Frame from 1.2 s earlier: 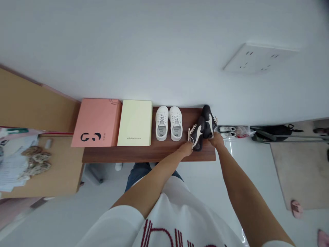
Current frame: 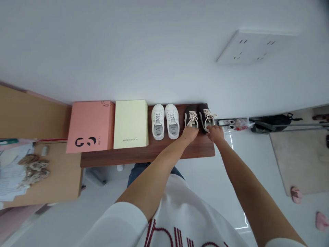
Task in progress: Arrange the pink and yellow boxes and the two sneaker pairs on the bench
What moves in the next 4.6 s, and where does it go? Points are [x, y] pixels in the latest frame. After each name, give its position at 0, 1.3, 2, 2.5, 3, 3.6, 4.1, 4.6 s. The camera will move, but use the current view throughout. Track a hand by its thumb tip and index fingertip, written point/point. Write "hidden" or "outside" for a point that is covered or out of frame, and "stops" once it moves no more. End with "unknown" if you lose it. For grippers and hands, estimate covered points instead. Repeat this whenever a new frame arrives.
pale yellow shoebox: [131, 123] [131, 123] [131, 126] [131, 129] [137, 127] [133, 127] stops
pink shoebox: [91, 126] [91, 126] [91, 126] [91, 126] [92, 128] [98, 128] [99, 133] [96, 129]
left hand: [195, 135]/[195, 133] [140, 145]/[145, 139] [117, 149]/[116, 140] [128, 153]/[130, 141] [69, 144]/[64, 137] [62, 135]/[85, 135] [78, 162]/[84, 148] [78, 145]/[71, 138]
right hand: [208, 134]/[207, 130] [169, 132]/[168, 128] [142, 138]/[143, 137] [138, 145]/[149, 136] [143, 142]/[145, 139] [101, 141]/[110, 136] [99, 137]/[113, 132] [105, 139]/[114, 132]

